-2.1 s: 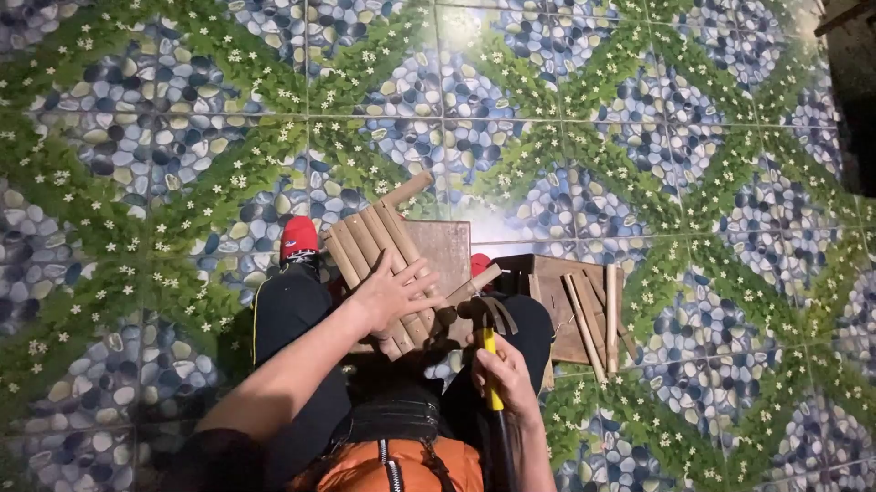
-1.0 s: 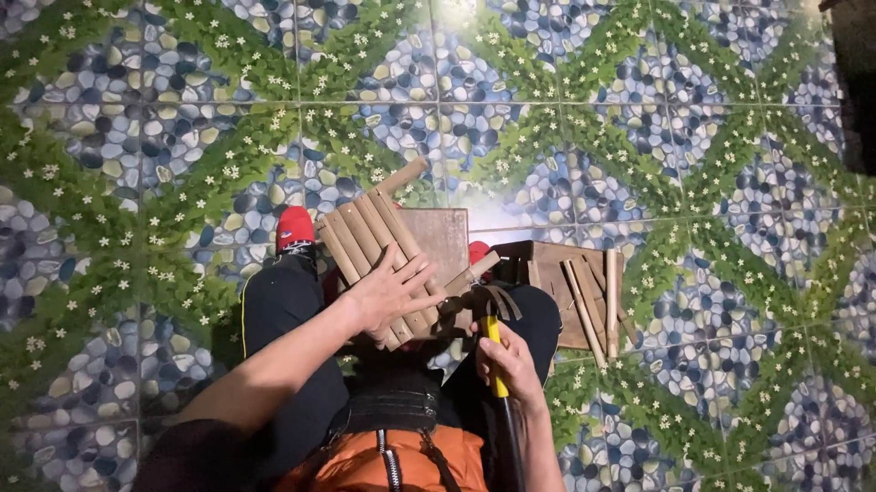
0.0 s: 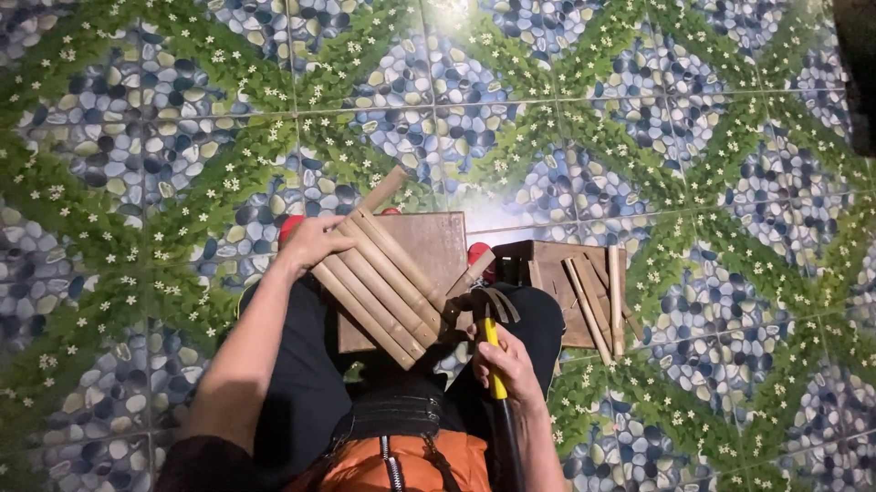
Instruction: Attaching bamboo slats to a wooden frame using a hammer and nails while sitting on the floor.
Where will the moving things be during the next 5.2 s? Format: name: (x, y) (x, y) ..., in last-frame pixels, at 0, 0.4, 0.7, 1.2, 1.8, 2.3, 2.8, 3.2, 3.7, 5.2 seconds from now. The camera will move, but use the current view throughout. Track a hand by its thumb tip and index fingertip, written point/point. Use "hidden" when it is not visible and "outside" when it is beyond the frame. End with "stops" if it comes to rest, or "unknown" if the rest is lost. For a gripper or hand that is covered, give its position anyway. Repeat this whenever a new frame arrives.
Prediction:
claw hammer with yellow and black handle: (497, 380) (513, 387) (511, 389) (504, 388) (497, 337) (494, 303) (419, 308) (344, 270) (343, 267) (343, 260)
left hand: (352, 243)/(348, 220) (338, 251)/(333, 239) (334, 272)/(325, 262) (332, 311)/(297, 291) (447, 300)/(427, 250) (437, 294)/(431, 255) (408, 249)/(418, 253) (409, 242)/(391, 262) (420, 263)/(395, 255) (428, 270)/(399, 262)
right hand: (478, 344)/(471, 338) (503, 347)/(486, 327) (502, 349)/(485, 326) (491, 346)/(475, 326) (480, 291)/(470, 293) (463, 266)/(459, 273) (433, 287)/(425, 273) (390, 320)/(402, 283) (391, 333)/(398, 288) (364, 310)/(374, 273)

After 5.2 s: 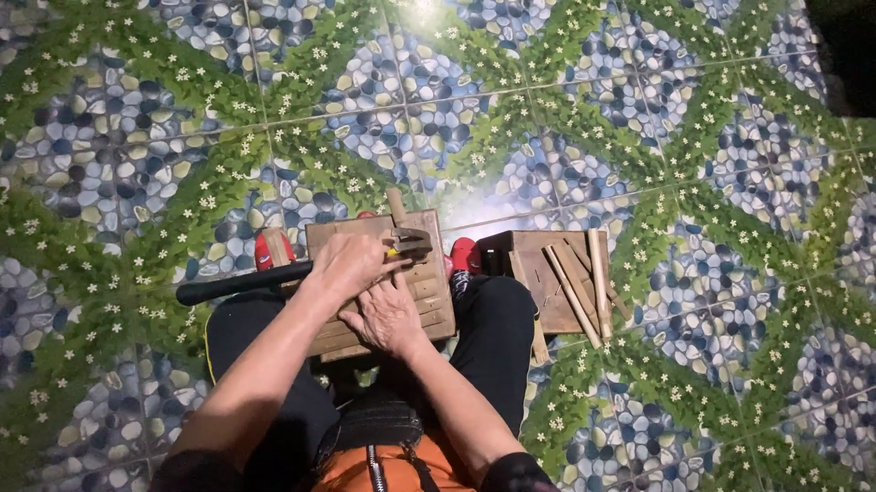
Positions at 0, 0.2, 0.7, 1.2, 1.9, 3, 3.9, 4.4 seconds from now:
left hand: (402, 270)/(373, 265) (406, 268)/(377, 269) (402, 269)/(375, 269) (398, 271)/(374, 271) (384, 279)/(363, 273) (397, 264)/(367, 271) stops

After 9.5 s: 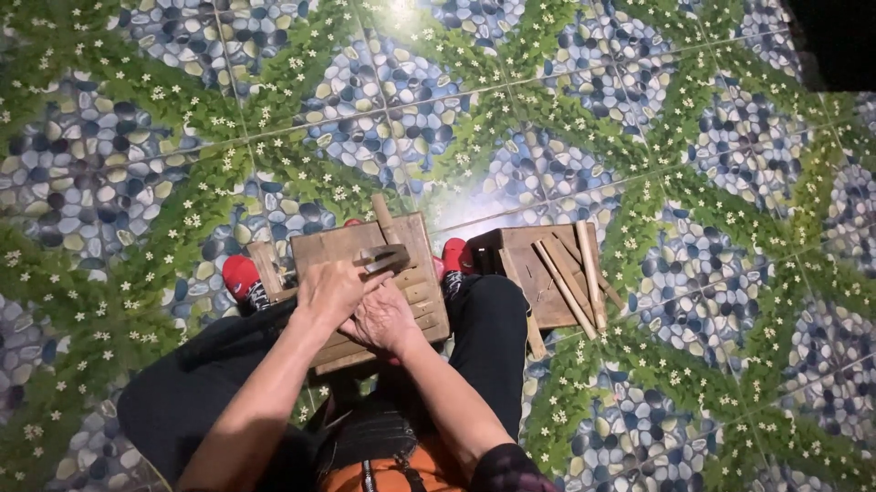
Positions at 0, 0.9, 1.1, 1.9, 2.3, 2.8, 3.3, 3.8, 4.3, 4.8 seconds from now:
left hand: (389, 279)/(360, 287) (386, 284)/(361, 272) (384, 294)/(363, 278) (389, 274)/(360, 273) (386, 272)/(361, 278) (385, 270)/(360, 280) (384, 276)/(359, 268) (384, 284)/(355, 274) (383, 283)/(361, 271) (391, 269)/(363, 280)

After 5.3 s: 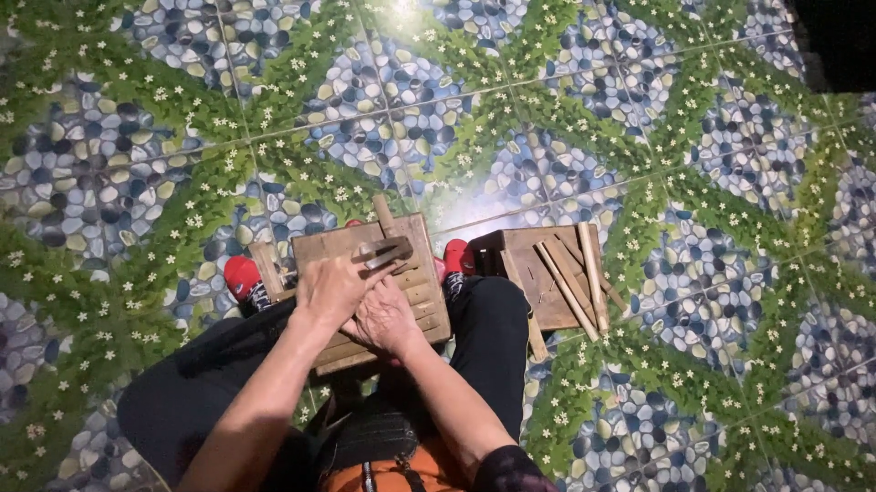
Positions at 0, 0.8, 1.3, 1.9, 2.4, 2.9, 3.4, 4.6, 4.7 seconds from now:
left hand: (395, 273)/(366, 279) (395, 281)/(366, 293) (397, 275)/(363, 295) (396, 281)/(365, 289) (392, 280)/(362, 300) (395, 278)/(365, 303) (396, 279)/(366, 299) (397, 272)/(366, 294) (401, 275)/(373, 295)
right hand: (338, 318)/(337, 288) (345, 316)/(335, 295) (344, 310)/(337, 290) (337, 312)/(337, 283) (337, 315)/(338, 294) (342, 311)/(337, 289) (391, 323)/(365, 291) (342, 311)/(342, 281) (341, 311)/(342, 280)

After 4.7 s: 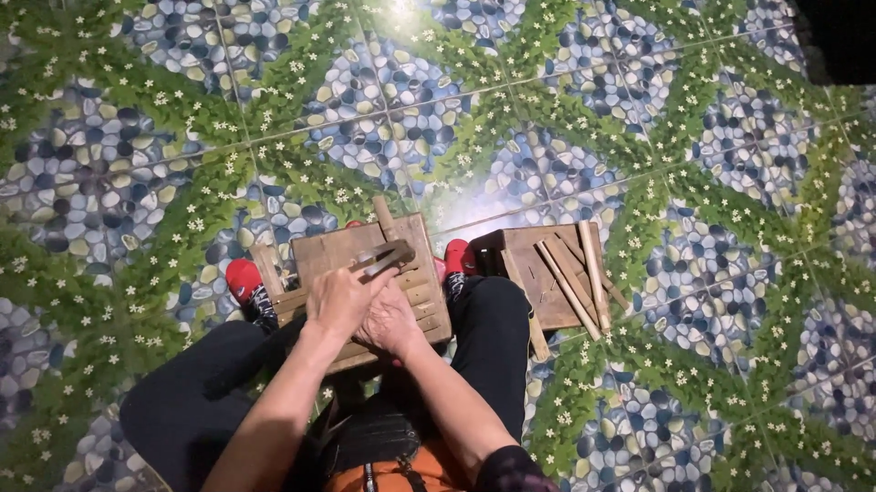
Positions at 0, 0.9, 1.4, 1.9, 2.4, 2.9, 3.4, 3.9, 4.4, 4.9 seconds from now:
left hand: (400, 276)/(373, 297) (390, 275)/(366, 295) (391, 281)/(366, 298) (387, 276)/(361, 302) (391, 283)/(369, 294) (384, 285)/(361, 282) (387, 289)/(364, 283) (387, 276)/(366, 298) (386, 280)/(364, 290) (394, 276)/(371, 294)
right hand: (341, 312)/(342, 281) (349, 308)/(341, 286) (351, 308)/(346, 289) (350, 312)/(343, 287) (350, 313)/(342, 284) (351, 310)/(344, 282) (351, 310)/(345, 285) (355, 309)/(346, 279) stops

